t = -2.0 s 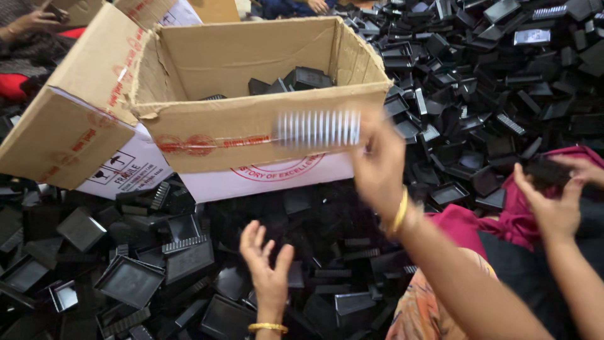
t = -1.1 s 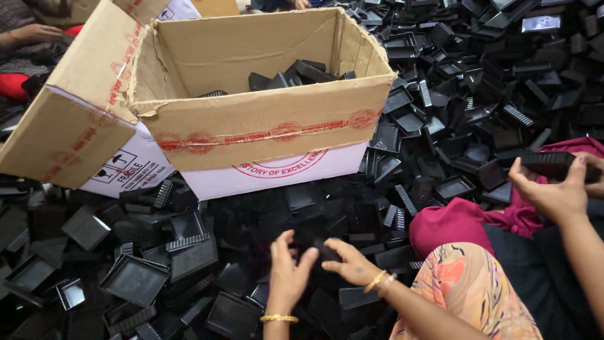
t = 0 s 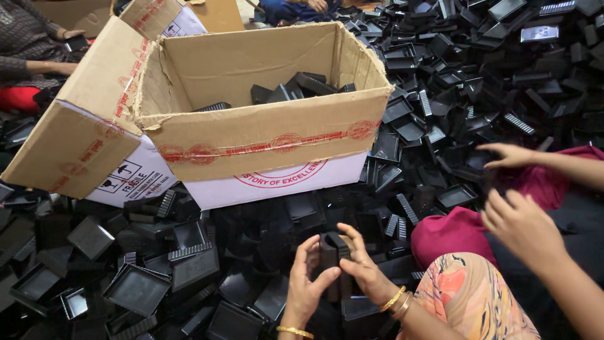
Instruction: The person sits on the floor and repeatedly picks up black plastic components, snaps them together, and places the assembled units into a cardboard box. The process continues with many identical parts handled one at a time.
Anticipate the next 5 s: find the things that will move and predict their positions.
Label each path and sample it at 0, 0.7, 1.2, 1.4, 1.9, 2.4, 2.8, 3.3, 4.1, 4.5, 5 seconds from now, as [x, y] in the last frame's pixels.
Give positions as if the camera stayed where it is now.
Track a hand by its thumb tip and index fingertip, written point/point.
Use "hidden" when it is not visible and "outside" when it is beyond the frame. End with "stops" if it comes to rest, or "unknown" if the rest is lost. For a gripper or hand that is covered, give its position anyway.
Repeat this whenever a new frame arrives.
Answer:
black ribbed plastic case: [333, 263] [329, 249] [349, 56] hidden hidden hidden hidden hidden hidden hidden hidden
black ribbed plastic case: hidden hidden hidden hidden hidden [340, 267] [341, 260] [335, 245] [331, 253] [333, 247] [333, 247]
left hand: [335, 270]/[317, 237] [325, 264]/[315, 245] [278, 255]/[266, 245] [312, 265]/[303, 252] [314, 290]/[303, 274] [336, 286]/[329, 257] [336, 267]/[330, 250] [329, 264]/[309, 240] [317, 257]/[315, 248] [332, 267]/[324, 241] [339, 272]/[331, 244]
right hand: [341, 260]/[338, 224] [343, 243]/[333, 228] [333, 144]/[353, 112] [321, 253]/[313, 234] [354, 266]/[351, 237] [361, 268]/[349, 233] [356, 256]/[347, 225] [350, 245]/[342, 223] [340, 247]/[333, 225] [345, 250]/[342, 214] [350, 255]/[346, 216]

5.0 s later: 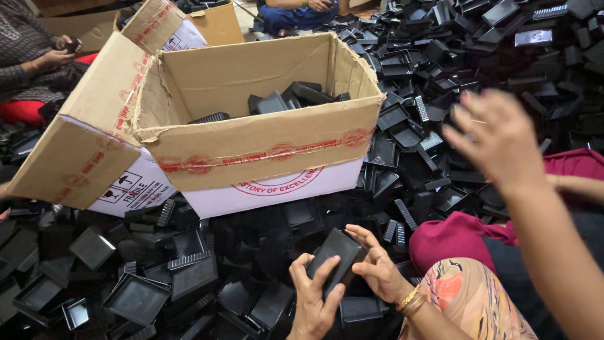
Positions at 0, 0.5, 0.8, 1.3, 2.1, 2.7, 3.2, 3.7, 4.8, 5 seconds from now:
black ribbed plastic case: [336, 262] [340, 260] [340, 256] [309, 193] hidden hidden hidden hidden hidden hidden
left hand: [343, 288]/[335, 259] [345, 289]/[337, 256] [326, 274]/[316, 252] [293, 262]/[270, 243] [273, 301]/[257, 287] outside outside outside [287, 289]/[277, 269] [279, 291]/[269, 276]
right hand: [355, 270]/[349, 228] [355, 270]/[350, 228] [351, 250]/[342, 228] [333, 207]/[338, 184] [579, 199]/[469, 195] [582, 270]/[492, 225] [531, 169]/[530, 146] [406, 198]/[388, 188] [348, 324]/[329, 281] [348, 319]/[323, 280]

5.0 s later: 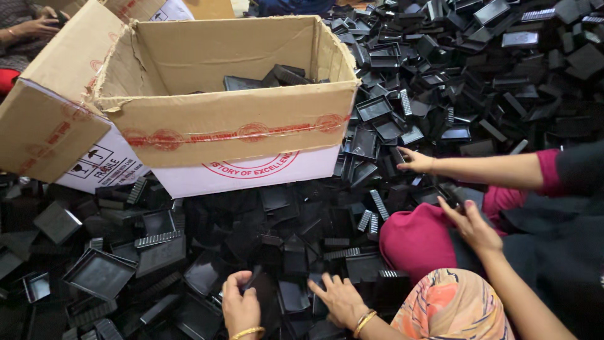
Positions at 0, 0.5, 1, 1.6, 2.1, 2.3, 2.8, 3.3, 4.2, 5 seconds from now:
black ribbed plastic case: [263, 295] [292, 276] [293, 266] [309, 273] [306, 264] [285, 193] hidden hidden hidden hidden
black ribbed plastic case: hidden hidden hidden hidden hidden hidden hidden [243, 272] [307, 287] [315, 267]
left hand: [254, 283]/[244, 266] [287, 296]/[279, 266] [289, 289]/[270, 263] [313, 298]/[304, 258] [300, 283]/[293, 262] [271, 269]/[254, 250] [246, 267]/[225, 249] [263, 277]/[233, 254] [316, 304]/[304, 271] [302, 286]/[293, 266]
right hand: [329, 317]/[305, 273] [313, 313]/[301, 265] [315, 277]/[310, 230] [318, 281]/[317, 224] [321, 255]/[312, 238] [320, 192]/[312, 172] [262, 275]/[280, 255] [307, 291]/[315, 268] [321, 292]/[304, 250] [330, 261]/[321, 239]

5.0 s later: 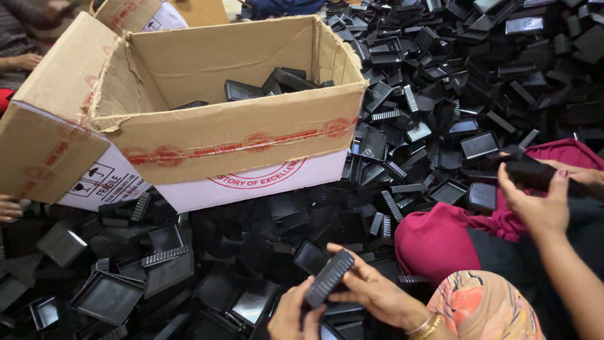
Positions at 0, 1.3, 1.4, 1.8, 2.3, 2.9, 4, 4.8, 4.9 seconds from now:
black ribbed plastic case: [329, 279] [311, 80] stops
black ribbed plastic case: hidden hidden hidden [325, 284] [324, 284] [316, 274] hidden hidden hidden
black ribbed plastic case: hidden hidden hidden hidden hidden hidden [256, 251] [259, 259] [261, 265]
left hand: [319, 303]/[308, 283] [306, 323]/[299, 304] [301, 308]/[294, 295] [316, 277]/[308, 263] [314, 289]/[318, 265] [331, 298]/[320, 266] [257, 268]/[235, 256] [249, 274]/[241, 263] [236, 276]/[234, 262]
right hand: [347, 276]/[336, 251] [342, 278]/[348, 261] [349, 274]/[341, 260] [337, 285]/[329, 263] [329, 277]/[322, 254] [334, 297]/[322, 241] [294, 232]/[294, 215] [318, 255]/[323, 233] [323, 266]/[319, 239]

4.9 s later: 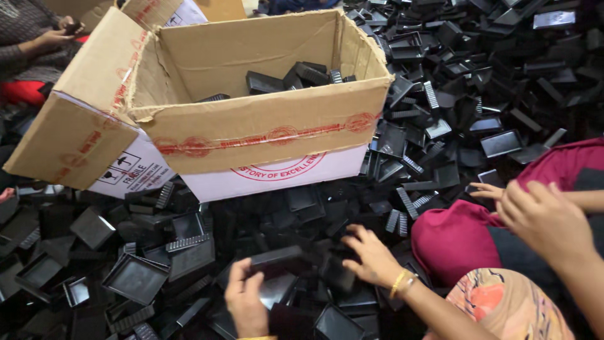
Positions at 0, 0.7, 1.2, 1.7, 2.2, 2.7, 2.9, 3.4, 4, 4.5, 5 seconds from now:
black ribbed plastic case: [278, 262] [269, 290] [337, 277] [336, 276] [336, 270] [326, 192] [345, 50] [324, 76] stops
black ribbed plastic case: hidden hidden hidden hidden hidden hidden hidden hidden [300, 237] [291, 257] [338, 261]
left hand: [257, 273]/[255, 258] [245, 271]/[259, 262] [342, 286]/[325, 261] [343, 297]/[331, 268] [349, 293]/[333, 259] [292, 265]/[271, 246] [262, 265]/[241, 256] [305, 280]/[295, 252] [307, 257]/[293, 246] [280, 260]/[253, 256] [337, 279]/[327, 252]
right hand: [342, 267]/[339, 239] [344, 267]/[344, 246] [352, 300]/[344, 250] [348, 299]/[335, 241] [355, 263]/[344, 233] [365, 191]/[366, 167] [339, 140]/[365, 107] [326, 274]/[337, 259] [314, 279]/[315, 252] [333, 299]/[335, 276] [357, 273]/[354, 256]

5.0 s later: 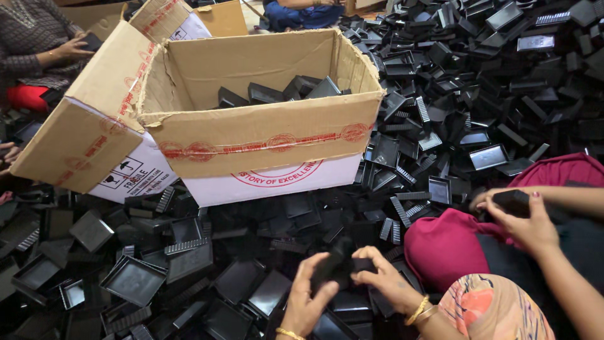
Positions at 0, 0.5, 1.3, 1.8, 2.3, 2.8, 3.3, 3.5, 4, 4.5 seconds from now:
black ribbed plastic case: [335, 269] [325, 257] [335, 267] [329, 272] [337, 265] [319, 151] [322, 69] stops
black plastic tray: hidden hidden hidden hidden hidden hidden hidden hidden [373, 287] [363, 275]
left hand: [333, 286]/[324, 258] [333, 278]/[314, 251] [340, 296]/[326, 260] [338, 304]/[330, 266] [331, 290]/[324, 261] [284, 265]/[257, 247] [252, 254]/[249, 226] [237, 248]/[226, 241] [268, 267]/[256, 240] [262, 269]/[246, 246]
right hand: [353, 281]/[351, 264] [335, 282]/[336, 271] [349, 281]/[343, 231] [352, 297]/[339, 235] [351, 273]/[344, 230] [344, 178]/[368, 143] [385, 304]/[361, 273] [375, 295]/[363, 282] [372, 267]/[364, 259] [391, 236]/[357, 243]

